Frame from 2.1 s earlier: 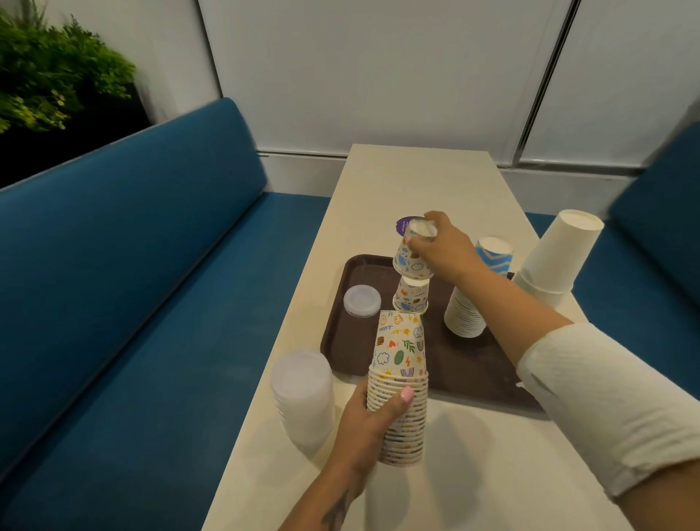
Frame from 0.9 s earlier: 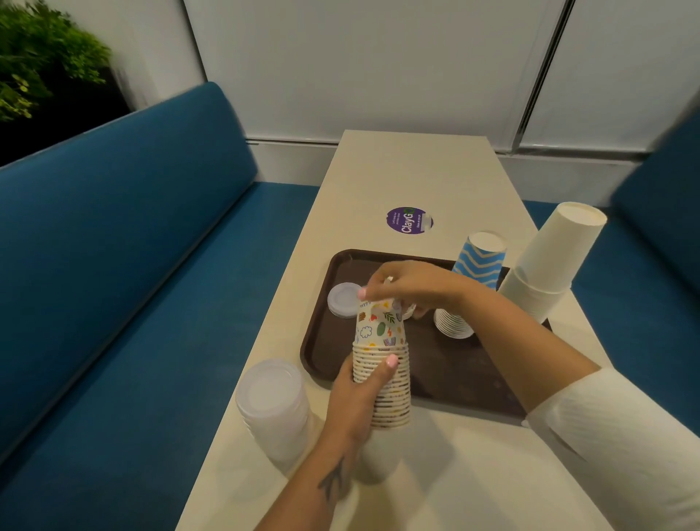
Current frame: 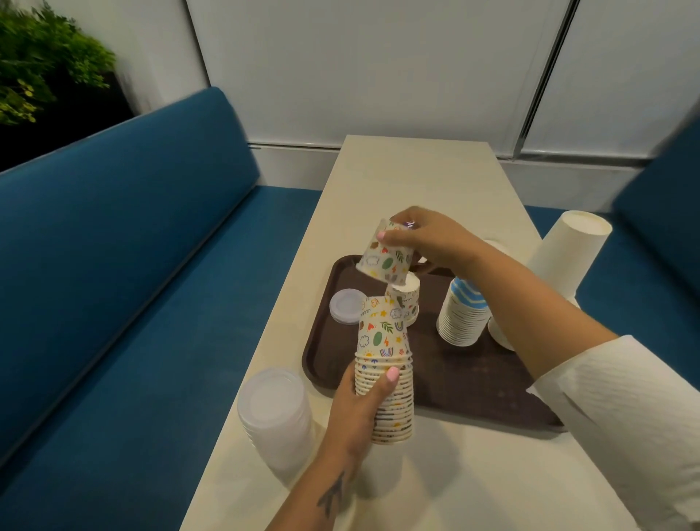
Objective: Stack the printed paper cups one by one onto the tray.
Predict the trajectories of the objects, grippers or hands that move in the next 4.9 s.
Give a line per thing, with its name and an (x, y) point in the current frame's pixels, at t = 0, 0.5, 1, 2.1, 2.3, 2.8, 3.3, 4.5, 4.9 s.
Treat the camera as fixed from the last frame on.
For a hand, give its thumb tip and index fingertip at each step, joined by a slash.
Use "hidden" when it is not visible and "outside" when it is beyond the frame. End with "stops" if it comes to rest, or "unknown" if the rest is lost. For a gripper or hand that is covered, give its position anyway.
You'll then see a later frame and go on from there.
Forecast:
stack of printed paper cups: (384, 370) (378, 377) (376, 373) (379, 379) (381, 377) (381, 385) (382, 393) (376, 369) (374, 363)
printed paper cup: (387, 253) (399, 269) (400, 299) (407, 302) stops
printed paper cup: (383, 326) (376, 335) (373, 333) (392, 255) (385, 271) (396, 258) (393, 257) (379, 269) (405, 245)
printed paper cup: hidden hidden hidden (377, 343) (377, 343) (380, 355) (382, 364) (375, 335) (372, 329)
left hand: (404, 369)/(387, 354) (394, 378)/(379, 362) (392, 375)/(379, 359) (393, 375)/(383, 361) (393, 369)/(382, 359) (405, 375)/(380, 342) (406, 386)/(383, 351) (402, 358)/(375, 337) (397, 361)/(369, 341)
right hand: (379, 235)/(389, 225) (391, 256)/(405, 232) (392, 295)/(400, 266) (381, 228)/(398, 233) (378, 248)/(393, 254) (388, 224)/(393, 246) (380, 238)/(390, 222) (369, 288)/(375, 234) (389, 253)/(414, 210)

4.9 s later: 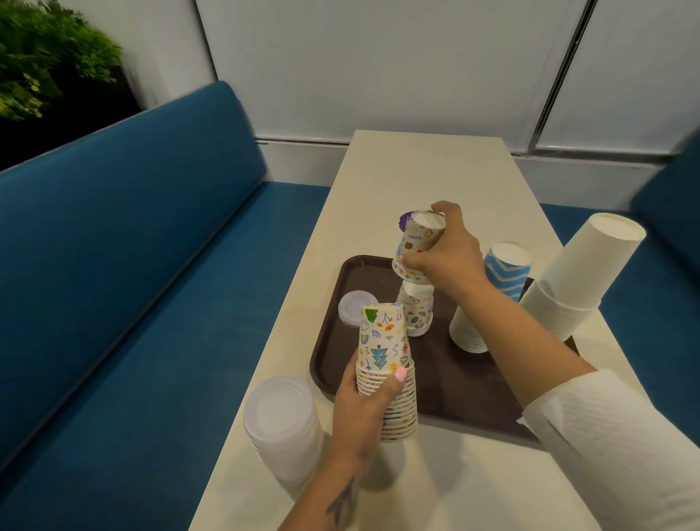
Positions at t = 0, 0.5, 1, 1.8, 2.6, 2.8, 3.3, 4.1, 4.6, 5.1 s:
stack of printed paper cups: (386, 372) (386, 374) (398, 371) (394, 379) (397, 382) (396, 393) (390, 389) (402, 380) (418, 373) (402, 356)
printed paper cup: (419, 247) (415, 292) (416, 298) (417, 312) hidden hidden hidden hidden hidden hidden
printed paper cup: (384, 336) (383, 337) (393, 331) (418, 265) (417, 281) (417, 286) (417, 299) hidden hidden hidden
printed paper cup: hidden hidden hidden (395, 345) (398, 338) (400, 315) (425, 246) (435, 298) stops
printed paper cup: hidden hidden hidden hidden hidden hidden (387, 355) (395, 348) (414, 340) (408, 320)
left hand: (411, 372)/(380, 348) (409, 369)/(382, 352) (421, 367)/(389, 339) (413, 379)/(395, 367) (418, 374)/(392, 348) (417, 376)/(397, 358) (407, 379)/(385, 366) (423, 365)/(394, 351) (390, 375)/(413, 382) (376, 355)/(402, 348)
right hand: (402, 256)/(429, 210) (396, 305)/(422, 260) (375, 301)/(386, 275) (411, 249)/(426, 221) (372, 315)/(388, 279) (378, 293)/(395, 261) (408, 234)/(444, 201) (374, 307)/(378, 290) (393, 322)/(392, 303) (399, 303)/(395, 290)

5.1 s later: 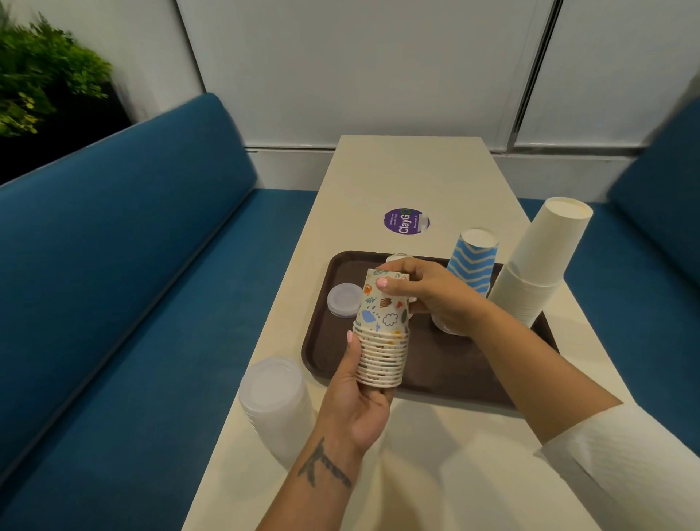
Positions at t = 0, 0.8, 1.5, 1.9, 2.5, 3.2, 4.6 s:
stack of printed paper cups: (382, 334) (362, 345) (370, 344) (365, 356) (369, 351) (368, 340) (363, 356)
printed paper cup: (385, 300) (396, 245) (398, 261) hidden hidden hidden hidden
printed paper cup: hidden (363, 321) (373, 313) (373, 295) (373, 294) (378, 260) hidden
printed paper cup: hidden hidden hidden hidden hidden (371, 316) (371, 297)
left hand: (357, 333)/(382, 328) (342, 349)/(365, 343) (329, 346)/(371, 339) (331, 343)/(368, 337) (351, 328)/(367, 320) (353, 333)/(366, 330) (328, 328)/(365, 325)
right hand: (375, 283)/(374, 275) (386, 233)/(402, 207) (354, 311)/(365, 272) (355, 293)/(374, 256) (355, 289)/(368, 255) (362, 258)/(378, 229) (353, 289)/(370, 253)

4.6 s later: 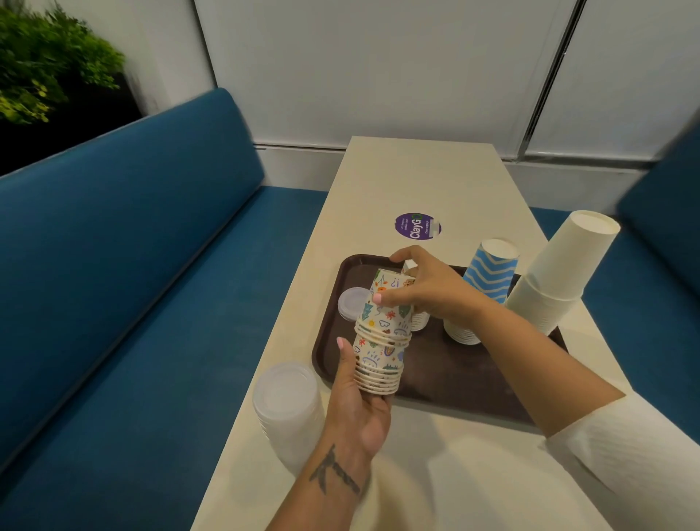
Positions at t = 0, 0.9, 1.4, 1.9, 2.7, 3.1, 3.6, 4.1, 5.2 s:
stack of printed paper cups: (380, 365) (381, 350) (385, 341) (391, 353) (386, 340) (388, 335) (388, 363) (386, 344) (390, 349)
printed paper cup: (387, 304) (414, 266) (414, 285) (414, 285) (414, 285) hidden hidden hidden hidden
printed paper cup: hidden (383, 336) (388, 328) (398, 320) (422, 246) (421, 253) (421, 263) (420, 274) hidden
printed paper cup: hidden hidden hidden hidden (387, 329) (390, 323) (401, 311) (425, 225) (425, 254)
left hand: (345, 334)/(380, 333) (344, 342)/(379, 340) (344, 343)/(385, 339) (357, 354)/(390, 341) (352, 335)/(381, 332) (341, 336)/(389, 330) (346, 339)/(391, 332) (348, 340)/(385, 337) (343, 330)/(391, 322)
right hand: (372, 296)/(388, 259) (396, 261)/(422, 230) (378, 254)/(388, 245) (383, 293)/(394, 276) (405, 233)/(425, 209) (374, 270)/(387, 255) (381, 303)/(389, 269) (401, 221)/(429, 179) (372, 315)/(381, 292)

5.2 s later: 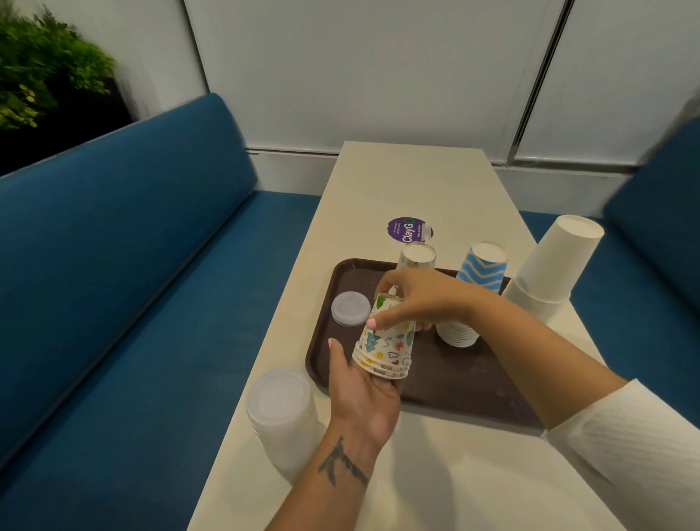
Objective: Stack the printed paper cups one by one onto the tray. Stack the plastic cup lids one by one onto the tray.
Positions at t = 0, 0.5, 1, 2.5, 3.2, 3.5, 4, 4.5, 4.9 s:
stack of printed paper cups: (383, 353) (382, 344) (380, 340) (420, 247) (418, 258) stops
printed paper cup: (386, 331) (405, 249) (418, 256) (414, 282) hidden hidden hidden hidden hidden
small stack of plastic lids: hidden hidden hidden hidden hidden (276, 411) (261, 410) (262, 407) (267, 370)
left hand: (337, 335)/(384, 326) (339, 339)/(381, 332) (339, 337)/(377, 333) (365, 328)/(397, 331) (296, 283)/(327, 288) (177, 374)/(188, 357) (254, 460)/(221, 388) (282, 461)/(220, 377) (229, 422)/(193, 365)
right hand: (365, 319)/(374, 296) (388, 233)/(412, 211) (397, 250)/(419, 215) (405, 247)/(421, 209) (355, 255)/(364, 221) (280, 356)/(280, 307) (272, 456)/(240, 359) (277, 447)/(242, 363) (273, 412)/(242, 322)

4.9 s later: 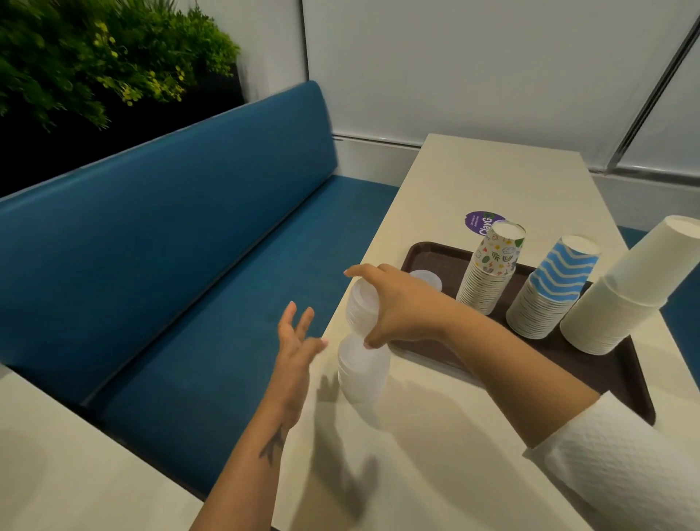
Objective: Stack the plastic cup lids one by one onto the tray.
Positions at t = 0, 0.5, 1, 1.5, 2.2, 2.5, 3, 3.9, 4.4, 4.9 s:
small stack of plastic lids: (364, 305) (363, 252) (374, 255) (354, 249) (355, 254) (358, 255) (369, 256) (366, 264) (358, 259) (361, 258)
translucent plastic lid: hidden hidden hidden (400, 209) (416, 283) (415, 284) (423, 268) (423, 268) hidden hidden
translucent plastic lid: hidden hidden hidden hidden hidden hidden hidden (395, 233) (418, 281) (421, 281)
left hand: (328, 341)/(299, 296) (344, 230)/(401, 245) (372, 233)/(398, 241) (348, 227)/(370, 244) (347, 236)/(367, 251) (352, 239)/(371, 254) (364, 237)/(381, 253) (365, 236)/(382, 261) (354, 235)/(371, 260) (351, 232)/(374, 258)
right hand: (362, 342)/(344, 267) (358, 294)/(341, 218) (365, 270)/(350, 221) (383, 234)/(381, 192) (410, 298)/(411, 262) (408, 302)/(409, 265) (369, 240)/(367, 226) (384, 250)/(385, 216) (417, 293)/(413, 261) (403, 287)/(408, 251)

